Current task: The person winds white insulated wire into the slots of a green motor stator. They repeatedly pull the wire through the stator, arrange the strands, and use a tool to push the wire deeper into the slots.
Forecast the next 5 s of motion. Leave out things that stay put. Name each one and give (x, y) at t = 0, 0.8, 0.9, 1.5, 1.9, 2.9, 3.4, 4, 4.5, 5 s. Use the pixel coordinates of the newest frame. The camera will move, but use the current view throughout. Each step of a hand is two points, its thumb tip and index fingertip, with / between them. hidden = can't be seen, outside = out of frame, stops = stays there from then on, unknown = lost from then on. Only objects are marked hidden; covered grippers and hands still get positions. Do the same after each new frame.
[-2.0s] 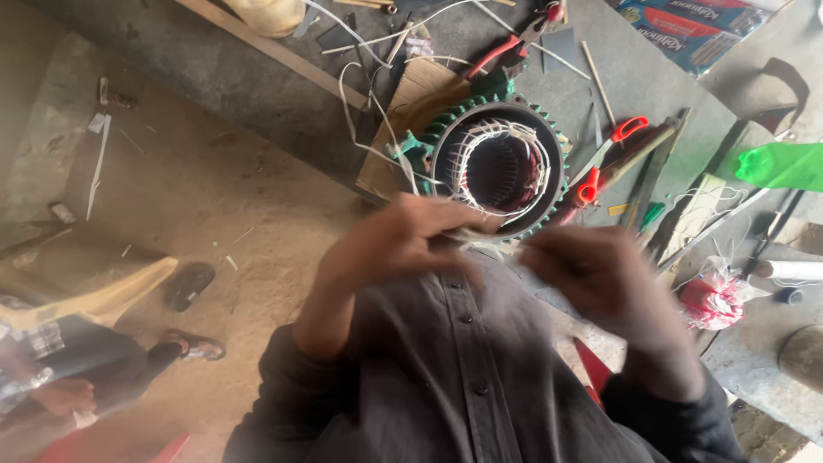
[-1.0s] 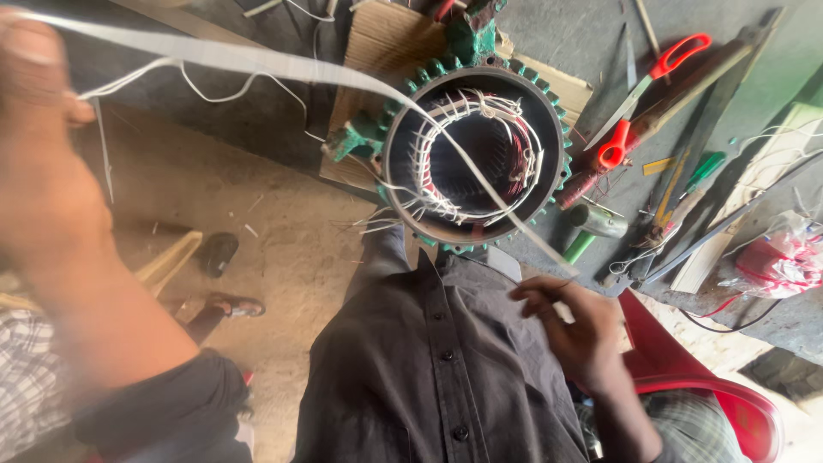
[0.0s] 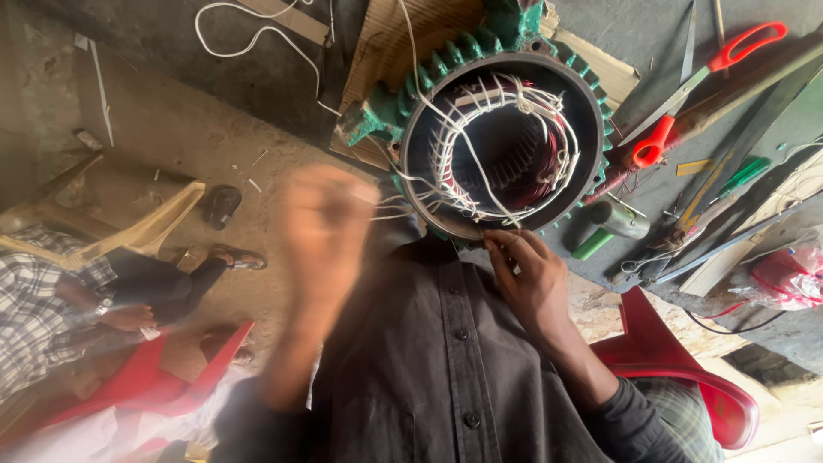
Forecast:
long white lacing cord: (419, 84) (463, 133) (464, 135) (417, 73) (409, 40) (392, 48) (678, 105) (593, 114) (523, 128) (572, 93)
left hand: (363, 193)/(348, 189) (408, 181)/(474, 221) (411, 176)/(463, 220) (502, 241)/(498, 226) (513, 245)/(506, 214) (448, 212)/(502, 134) (552, 314)/(591, 229) (508, 283)/(497, 259) (515, 224)/(496, 217) (469, 207)/(475, 189)
right hand: (491, 248)/(490, 234) (499, 263)/(495, 242) (497, 259)/(493, 240) (520, 196)/(505, 169) (500, 157)/(505, 158) (577, 62)/(548, 47) (531, 155)/(525, 149) (586, 80)/(568, 57) (553, 64)/(579, 67) (506, 168)/(488, 149)

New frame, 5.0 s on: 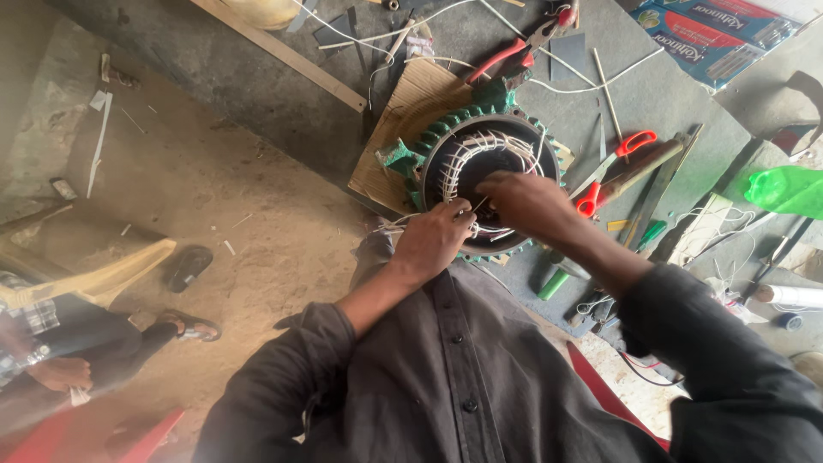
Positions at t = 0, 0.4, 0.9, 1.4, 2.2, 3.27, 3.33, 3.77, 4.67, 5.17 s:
long white lacing cord: (538, 148) (540, 146) (541, 161) (534, 169) (535, 145) (427, 201) (454, 234) (456, 182) (473, 125) (473, 125)
left hand: (463, 232)/(468, 219) (467, 234)/(475, 225) (474, 218)/(486, 199) (497, 225)/(496, 228) (515, 217)/(507, 211) (278, 60)/(247, 39) (349, 119)/(333, 84) (359, 99)/(356, 101) (383, 90)/(364, 58) (421, 229)/(417, 227)
right hand: (492, 202)/(477, 189) (490, 205)/(511, 217) (503, 252)/(510, 262) (487, 272)/(501, 274) (479, 284)/(485, 281) (578, 348)/(569, 321) (546, 338)/(538, 316) (598, 307)/(583, 301) (494, 260)/(495, 254) (487, 248)/(488, 243)

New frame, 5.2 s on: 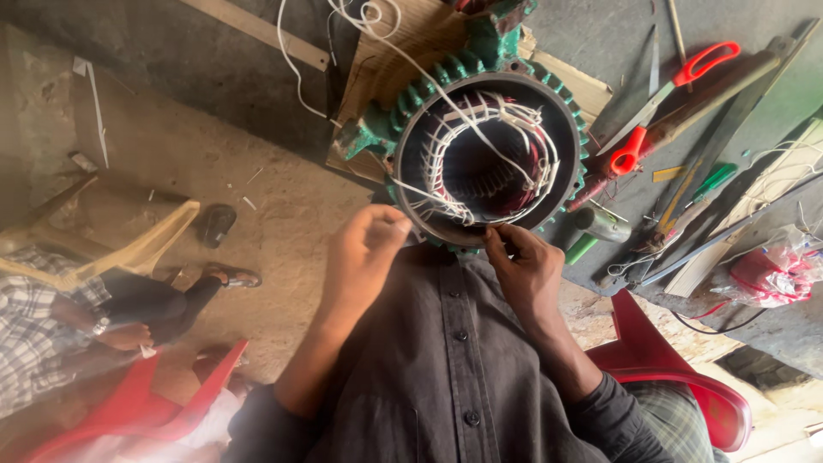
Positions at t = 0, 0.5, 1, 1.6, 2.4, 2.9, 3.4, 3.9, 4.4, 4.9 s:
long white lacing cord: (450, 103) (461, 146) (453, 137) (451, 124) (415, 188) (323, 153) (572, 84) (573, 67) (557, 52) (569, 62)
left hand: (404, 225)/(402, 219) (435, 206)/(484, 229) (406, 186)/(448, 234) (517, 259)/(519, 258) (349, 139)/(411, 125) (179, 102)/(226, 112) (551, 328)/(555, 304) (564, 246)/(542, 222) (506, 257)/(491, 231) (478, 216)/(474, 204)
right hand: (490, 233)/(492, 224) (491, 254)/(493, 236) (507, 223)/(501, 207) (519, 143)/(521, 131) (527, 137)/(521, 128) (496, 157)/(487, 137) outside (519, 140)/(518, 127) (500, 183)/(501, 171) (495, 148)/(509, 144)

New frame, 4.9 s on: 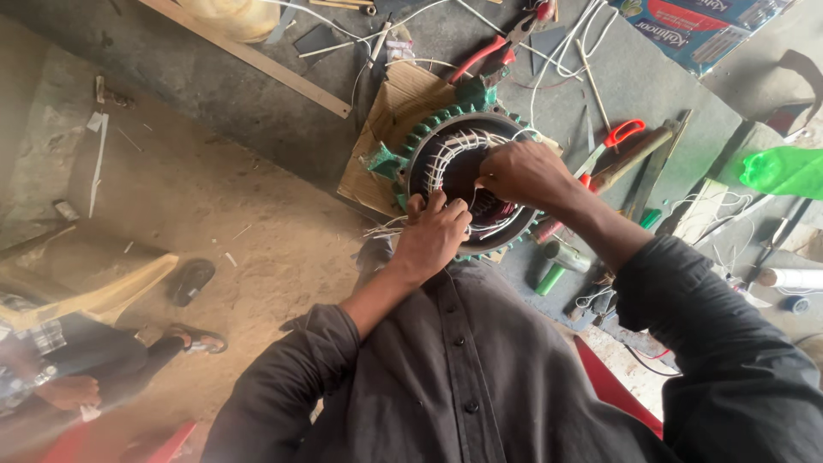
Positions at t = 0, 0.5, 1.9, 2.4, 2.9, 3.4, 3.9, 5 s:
long white lacing cord: (532, 113) (539, 127) (569, 186) (429, 296) (371, 323) (457, 239) (299, 359) (366, 225)
left hand: (467, 236)/(464, 224) (462, 237)/(467, 221) (435, 302)/(464, 308) outside outside (441, 258)/(431, 245) outside/(266, 403) (461, 266)/(480, 201)
right hand: (479, 180)/(490, 179) (486, 201)/(497, 207) (497, 382)/(524, 382) outside (472, 262)/(462, 235) (475, 240)/(473, 230) outside/(416, 443) (486, 279)/(483, 276)

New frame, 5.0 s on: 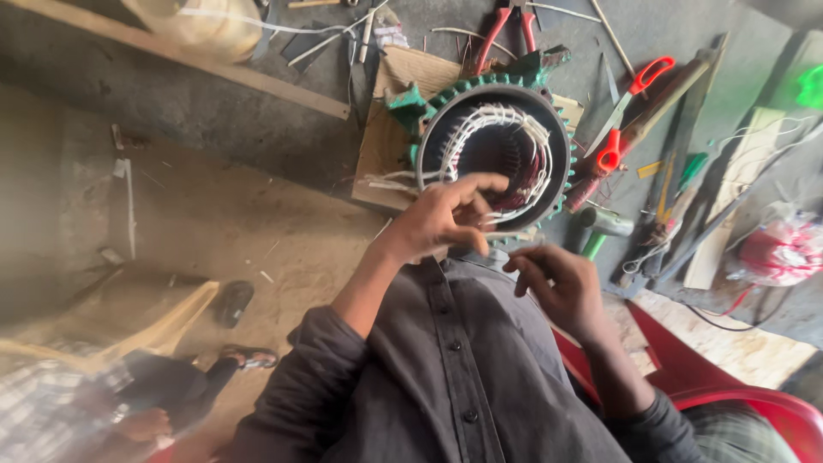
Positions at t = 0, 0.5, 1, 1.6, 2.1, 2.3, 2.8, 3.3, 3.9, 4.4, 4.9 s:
long white lacing cord: (383, 229) (512, 234) (509, 217) (501, 176) (499, 173) (501, 173) (493, 199) (479, 213) (482, 239) (481, 239) (467, 219)
thin copper wire needle tool: (507, 255) (581, 241) (572, 226) (490, 223) (490, 222) (491, 222) (466, 240) (461, 241) hidden hidden hidden
left hand: (490, 256)/(501, 182) (465, 244)/(458, 239) (457, 220)/(452, 217) (479, 188)/(470, 187) (485, 179)/(471, 182) (484, 181)/(468, 183) (476, 188)/(462, 193) (440, 207)/(439, 187) (425, 189)/(474, 233) (411, 186)/(449, 225) (486, 244)/(468, 224)
right hand: (521, 263)/(516, 260) (578, 267)/(566, 278) (564, 253)/(551, 261) (509, 218)/(503, 227) (508, 217)/(505, 223) (504, 225)/(504, 228) (476, 249)/(479, 238) (475, 251)/(473, 240) (478, 261)/(477, 243) (479, 259)/(480, 244) (513, 224)/(503, 209)

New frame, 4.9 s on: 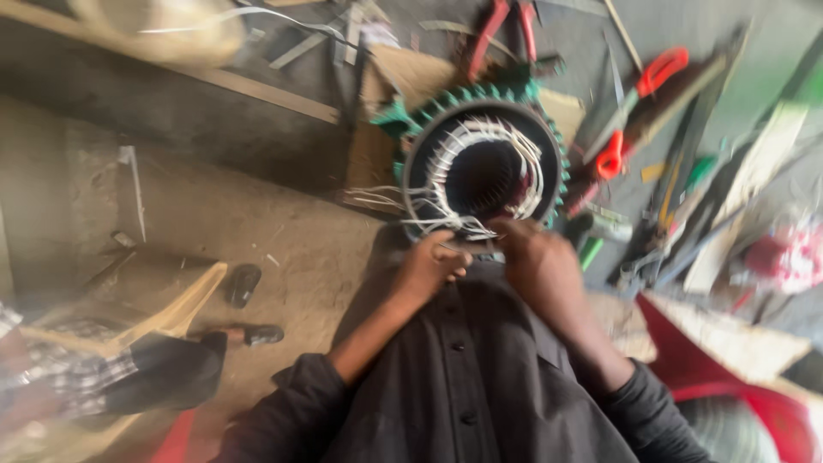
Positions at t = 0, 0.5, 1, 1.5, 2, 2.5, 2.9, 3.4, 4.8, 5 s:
long white lacing cord: (457, 229) (417, 214) (450, 201) (503, 164) (538, 128) (563, 109) (550, 56) (469, 250) (501, 175) (565, 81)
left hand: (475, 255)/(460, 230) (500, 227)/(492, 216) (450, 220)/(443, 214) (478, 215)/(448, 205) (496, 211)/(487, 205) (471, 281)/(448, 262) (509, 307)/(490, 300) (482, 355)/(466, 355) (472, 237)/(476, 207) (472, 233)/(475, 205)
right hand: (502, 239)/(492, 222) (474, 187)/(476, 184) (492, 160)/(488, 140) (531, 112)/(519, 95) (489, 190)/(487, 187) outside (487, 190)/(487, 184) (475, 195)/(481, 187) (529, 155)/(523, 142) (490, 179)/(478, 163)

